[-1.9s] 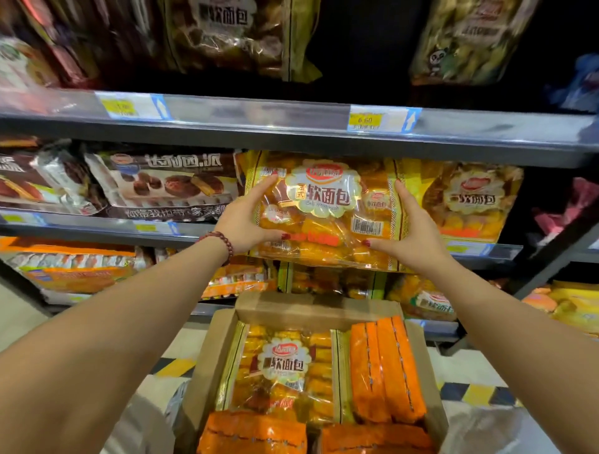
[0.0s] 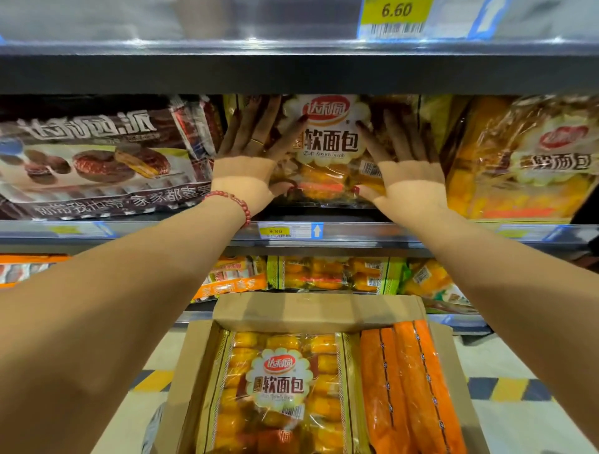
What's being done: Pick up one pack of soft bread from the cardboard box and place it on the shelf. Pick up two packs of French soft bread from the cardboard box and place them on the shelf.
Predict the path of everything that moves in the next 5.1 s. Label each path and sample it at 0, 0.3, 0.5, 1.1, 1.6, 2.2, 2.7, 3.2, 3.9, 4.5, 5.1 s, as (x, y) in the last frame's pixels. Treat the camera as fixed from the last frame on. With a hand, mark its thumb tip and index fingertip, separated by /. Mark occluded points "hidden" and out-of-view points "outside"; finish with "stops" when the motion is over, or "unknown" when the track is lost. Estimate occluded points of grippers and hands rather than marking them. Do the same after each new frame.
yellow-edged soft bread pack: (328, 150) (328, 150) (329, 177) stops
orange-trimmed French bread pack: outside outside outside outside outside outside (262, 425) (283, 431) (274, 415) (255, 426) (246, 425)
left hand: (289, 184)/(268, 164) (283, 187)/(273, 152) (281, 231)/(272, 182) outside/(273, 420) outside/(248, 453) outside/(222, 434) (219, 450)/(191, 378) outside/(230, 415) (237, 441)/(241, 415) (232, 452)/(228, 415) outside/(217, 413)

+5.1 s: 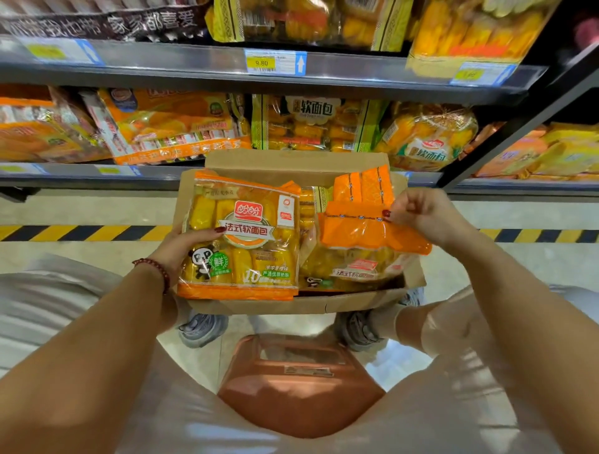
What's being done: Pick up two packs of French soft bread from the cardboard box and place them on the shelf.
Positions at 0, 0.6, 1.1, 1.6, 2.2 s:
orange-trimmed French bread pack: (243, 237) (258, 222) (259, 229) (251, 220) (188, 29)
orange-trimmed French bread pack: (365, 245) (363, 211) (366, 216) (364, 227) (594, 27)
left hand: (225, 232)/(221, 221) (242, 218)/(235, 212) (247, 222)/(232, 211) (236, 207)/(220, 197) (138, 41)/(140, 11)
right hand: (389, 216)/(394, 216) (384, 155)/(388, 159) (366, 211)/(398, 208) (371, 211)/(397, 196) (580, 31)/outside

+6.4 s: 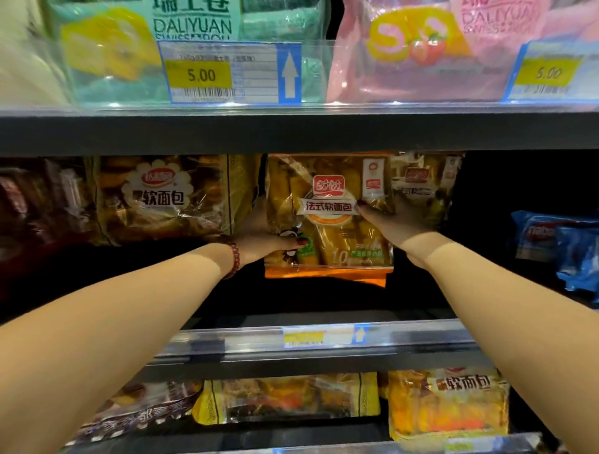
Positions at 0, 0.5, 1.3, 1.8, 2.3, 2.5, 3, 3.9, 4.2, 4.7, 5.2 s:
orange-trimmed French bread pack: (328, 215) (323, 204) (325, 205) (320, 192) stops
left hand: (319, 247)/(290, 208) (300, 232)/(271, 193) (295, 240)/(300, 188) (276, 324)/(273, 273) outside outside outside outside outside outside outside
right hand: (357, 198)/(369, 187) (347, 196)/(365, 182) (344, 215)/(361, 164) (349, 327)/(362, 279) outside outside outside outside outside outside outside

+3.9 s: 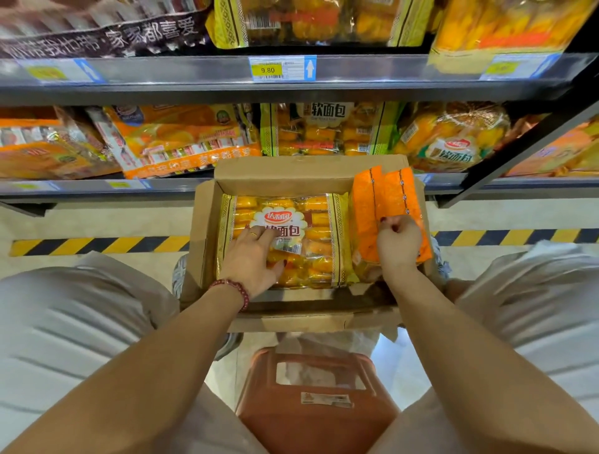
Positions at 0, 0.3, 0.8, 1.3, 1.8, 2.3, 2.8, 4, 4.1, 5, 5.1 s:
orange-trimmed French bread pack: (372, 215) (378, 180) (331, 233) (289, 226) (290, 238) (286, 239) (262, 214) (152, 83) (133, 22) hidden hidden
orange-trimmed French bread pack: (410, 206) (410, 206) (410, 206) (392, 221) (376, 221) (384, 219) (409, 214) (506, 106) (551, 63) outside outside
left hand: (285, 256)/(277, 227) (289, 251)/(278, 219) (285, 246)/(287, 205) (274, 218)/(268, 215) (276, 225)/(264, 230) (272, 226)/(257, 231) (240, 192)/(234, 192) (34, 22)/(73, 38) outside unknown
right hand: (389, 219)/(380, 221) (413, 138)/(413, 147) (384, 150)/(388, 152) (388, 207)/(402, 206) (364, 263)/(380, 232) (381, 242)/(401, 223) (428, 191)/(440, 185) outside outside unknown

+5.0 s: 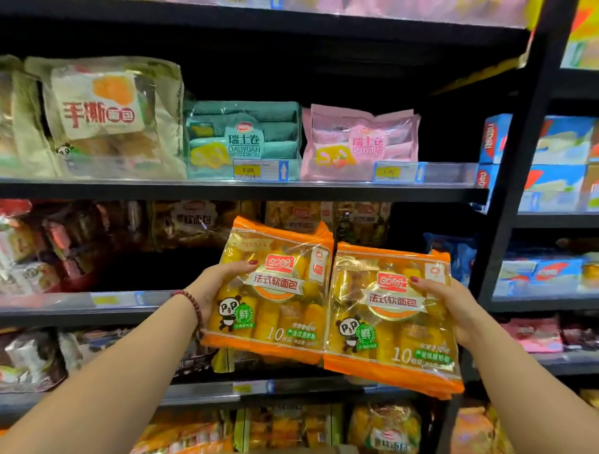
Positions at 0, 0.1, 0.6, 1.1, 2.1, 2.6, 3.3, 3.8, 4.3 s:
orange-trimmed French bread pack: (271, 290) (274, 278) (285, 250) (294, 240) (291, 242) (292, 242) (294, 240) (353, 241) (364, 236)
orange-trimmed French bread pack: (391, 316) (393, 302) (391, 257) (383, 241) (371, 239) (375, 229) (366, 227) hidden hidden
left hand: (259, 268)/(260, 271) (261, 256)/(263, 260) (270, 226)/(271, 234) (281, 210)/(281, 218) (279, 225)/(262, 229) (275, 229)/(273, 231) (283, 224)/(274, 230) unknown
right hand: (410, 283)/(409, 274) (414, 272)/(413, 266) (414, 235)/(416, 236) (398, 210)/(397, 213) (375, 272)/(390, 217) (384, 251)/(397, 205) (373, 244)/(385, 213) (361, 254)/(372, 242) (371, 265)/(386, 214)

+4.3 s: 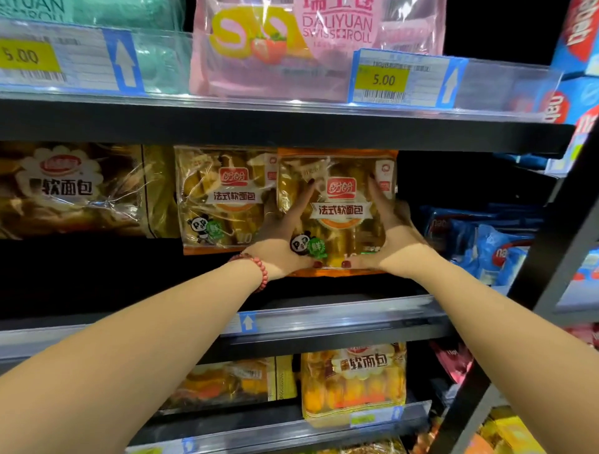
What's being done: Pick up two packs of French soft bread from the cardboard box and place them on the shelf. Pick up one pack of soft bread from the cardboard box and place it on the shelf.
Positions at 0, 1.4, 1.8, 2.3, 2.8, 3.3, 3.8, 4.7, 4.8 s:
left hand: (296, 258)/(288, 246) (181, 374)/(181, 313) outside outside outside outside outside outside outside
right hand: (346, 259)/(372, 177) (258, 391)/(279, 323) outside outside outside outside outside outside outside

